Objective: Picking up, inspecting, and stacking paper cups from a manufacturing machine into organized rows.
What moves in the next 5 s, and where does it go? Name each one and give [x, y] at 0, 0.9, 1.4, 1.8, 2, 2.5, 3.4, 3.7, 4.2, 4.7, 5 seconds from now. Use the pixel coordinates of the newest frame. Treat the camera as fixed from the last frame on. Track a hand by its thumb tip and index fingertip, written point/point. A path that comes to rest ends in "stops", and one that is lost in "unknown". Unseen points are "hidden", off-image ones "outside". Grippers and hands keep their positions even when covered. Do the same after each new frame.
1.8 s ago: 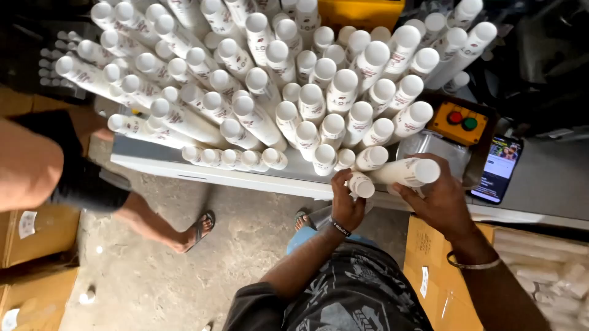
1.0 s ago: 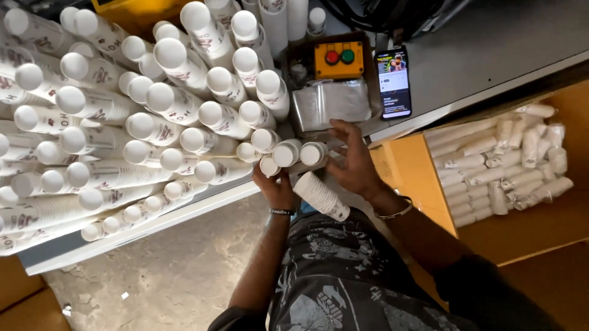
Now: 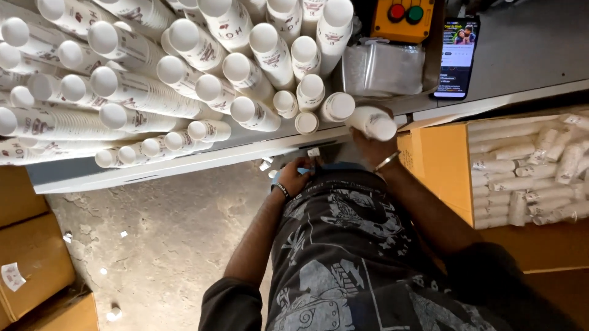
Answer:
bunch of nested white paper cups: [264, 149] [264, 149] [264, 149] [277, 160] [275, 164] [273, 170] [250, 180] [238, 160] [212, 191] [197, 228] [204, 243]
white printed paper cup: hidden [264, 161] [264, 161] [264, 161] [264, 161] [268, 175] hidden hidden hidden hidden hidden
white printed paper cup: hidden [242, 144] [242, 144] [242, 151] [242, 154] [253, 179] hidden hidden hidden hidden hidden
clear plastic sleeve: hidden hidden hidden hidden hidden hidden [258, 189] [231, 195] [221, 187] [215, 238] [222, 255]
left hand: [310, 174]/[307, 161] [274, 240]/[268, 235] [243, 162]/[235, 162] [252, 148]/[252, 142] [244, 158]/[244, 153] [257, 180]/[256, 177] [248, 186]/[246, 185] [229, 170]/[221, 170] [207, 190]/[210, 188] [200, 236]/[207, 232] [211, 249]/[211, 246]
right hand: [352, 130]/[367, 109] [324, 180]/[320, 165] [269, 160]/[259, 148] [278, 163]/[273, 157] [277, 167]/[270, 159] [273, 172]/[271, 165] [248, 181]/[247, 177] [234, 163]/[234, 159] [209, 195]/[207, 196] [194, 234]/[191, 232] [202, 245]/[202, 241]

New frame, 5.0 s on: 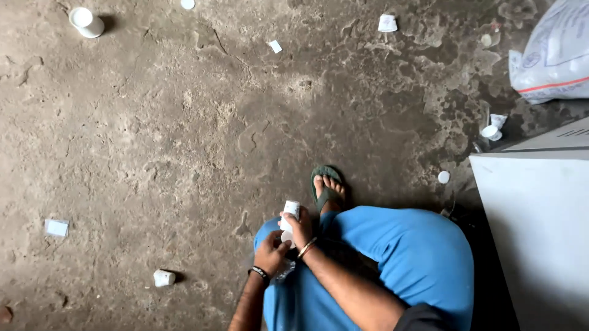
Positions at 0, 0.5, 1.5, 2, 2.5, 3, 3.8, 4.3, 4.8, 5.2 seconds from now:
bunch of nested white paper cups: [290, 217] [325, 102] outside outside outside hidden outside hidden hidden hidden
clear plastic sleeve: [283, 270] hidden hidden [432, 24] outside hidden outside outside outside hidden
left hand: [290, 241]/[288, 234] [318, 116]/[301, 107] outside [440, 13]/[430, 21] outside unknown
right hand: [287, 213]/[289, 207] [334, 78]/[333, 81] outside outside outside unknown

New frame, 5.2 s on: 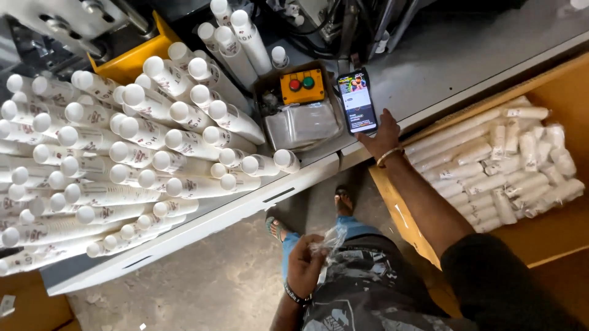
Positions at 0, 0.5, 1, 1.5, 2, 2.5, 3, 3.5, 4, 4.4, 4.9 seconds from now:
tall stack of white paper cups: [286, 161] [286, 161] [286, 161] [286, 161] [286, 161] [286, 161] [286, 161] [286, 161] [286, 158] [317, 82] [275, 30]
short stack of white paper cups: [175, 208] [175, 208] [175, 208] [175, 208] [217, 230] [302, 272] [317, 209] [431, 196] hidden hidden hidden
clear plastic sleeve: [329, 241] [318, 263] outside [180, 233] [224, 241] [305, 271] [319, 208] [432, 196] hidden hidden hidden
left hand: [323, 250]/[320, 240] [315, 259]/[311, 254] [239, 308]/[243, 302] [185, 238]/[184, 233] [209, 229]/[210, 219] [263, 250]/[267, 247] [307, 218]/[307, 210] [354, 222]/[353, 196] [263, 186]/[235, 189] [259, 184]/[238, 182] [252, 191]/[239, 179]
right hand: [360, 134]/[389, 109] [326, 243]/[329, 239] [247, 311]/[257, 300] [158, 220]/[160, 219] [212, 209]/[212, 209] [275, 237]/[279, 236] [316, 226]/[311, 223] [434, 187]/[436, 178] [283, 175]/[284, 151] [295, 116]/[295, 90] [269, 58]/[273, 42]

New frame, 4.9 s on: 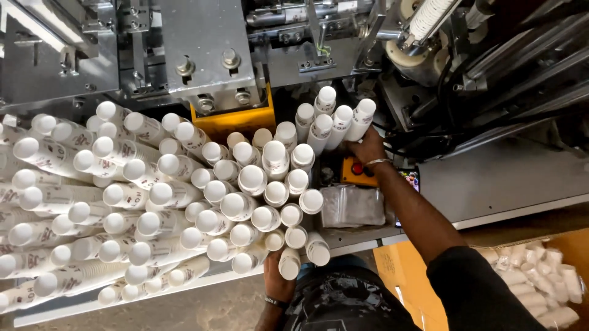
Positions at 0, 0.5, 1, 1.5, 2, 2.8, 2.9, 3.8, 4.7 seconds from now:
small stack of white paper cups: [289, 264] [287, 285] [405, 290] [392, 126] [368, 131] stops
clear plastic sleeve: hidden hidden hidden hidden hidden [351, 202] [364, 215] [396, 280] [326, 326]
left hand: [293, 264]/[283, 248] [301, 273]/[288, 257] [379, 295]/[354, 254] [351, 330]/[347, 305] outside/[327, 305] [371, 224]/[369, 199] [364, 219]/[367, 206] [408, 324]/[398, 301] outside
right hand: [345, 140]/[351, 127] [373, 164]/[383, 142] [394, 315]/[384, 259] [370, 139]/[386, 119] [363, 138]/[382, 120] [365, 218]/[365, 214] [376, 226]/[374, 219] [429, 305]/[428, 304] [317, 317]/[315, 318]

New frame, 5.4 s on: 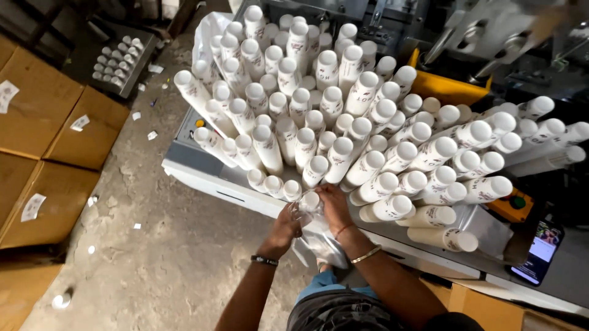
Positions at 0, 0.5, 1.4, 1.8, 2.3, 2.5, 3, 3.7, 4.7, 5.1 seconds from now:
short stack of white paper cups: [310, 202] [314, 236] [445, 308] outside hidden hidden hidden hidden hidden hidden
short stack of white paper cups: [292, 190] [292, 190] [292, 190] [292, 190] [292, 190] [292, 190] [292, 190] [292, 190] outside [423, 298]
clear plastic sleeve: [318, 234] [308, 256] [444, 304] outside hidden hidden hidden hidden hidden hidden
clear plastic sleeve: hidden hidden hidden [469, 319] outside outside outside [311, 276] outside [416, 296]
left hand: [308, 219]/[306, 204] [316, 240]/[310, 217] outside/[451, 306] outside outside outside outside [295, 265]/[298, 256] [345, 296]/[353, 296] [406, 302]/[407, 298]
right hand: [318, 190]/[314, 191] [317, 220]/[316, 217] [469, 314]/[470, 303] outside outside outside outside [305, 231]/[302, 231] [357, 284]/[357, 283] [414, 316]/[409, 304]

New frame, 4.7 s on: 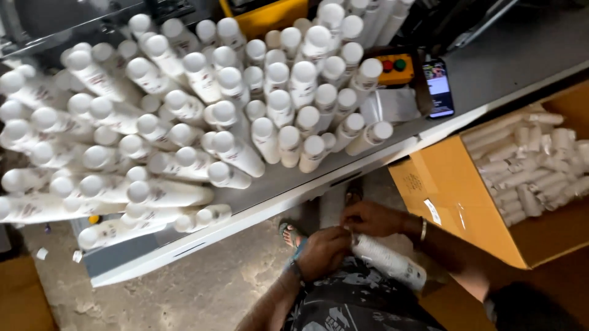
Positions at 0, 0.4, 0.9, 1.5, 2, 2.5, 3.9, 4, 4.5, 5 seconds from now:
short stack of white paper cups: [388, 261] [394, 197] [510, 180] hidden hidden hidden hidden hidden hidden hidden
short stack of white paper cups: [213, 215] [213, 215] [213, 215] [213, 215] [213, 215] [213, 215] [270, 232] [288, 235] [295, 221] [332, 233]
clear plastic sleeve: [388, 261] [392, 198] [507, 181] hidden hidden hidden hidden hidden hidden hidden
clear plastic sleeve: hidden hidden hidden [411, 110] [467, 91] [402, 192] [270, 235] [291, 238] [294, 224] [331, 235]
left hand: [345, 247]/[349, 243] [389, 208]/[388, 204] [452, 161]/[453, 136] [414, 127]/[414, 110] [457, 125]/[450, 99] [405, 207]/[397, 195] [265, 243]/[244, 229] [272, 247]/[260, 233] [296, 247]/[294, 248] [299, 254]/[306, 240]
right hand: [347, 228]/[346, 227] [401, 214]/[391, 209] [505, 172]/[505, 172] [423, 123]/[413, 117] [480, 117]/[480, 109] [395, 182]/[396, 178] [258, 219]/[258, 221] [273, 220]/[273, 221] [305, 247]/[307, 248] [341, 230]/[344, 214]

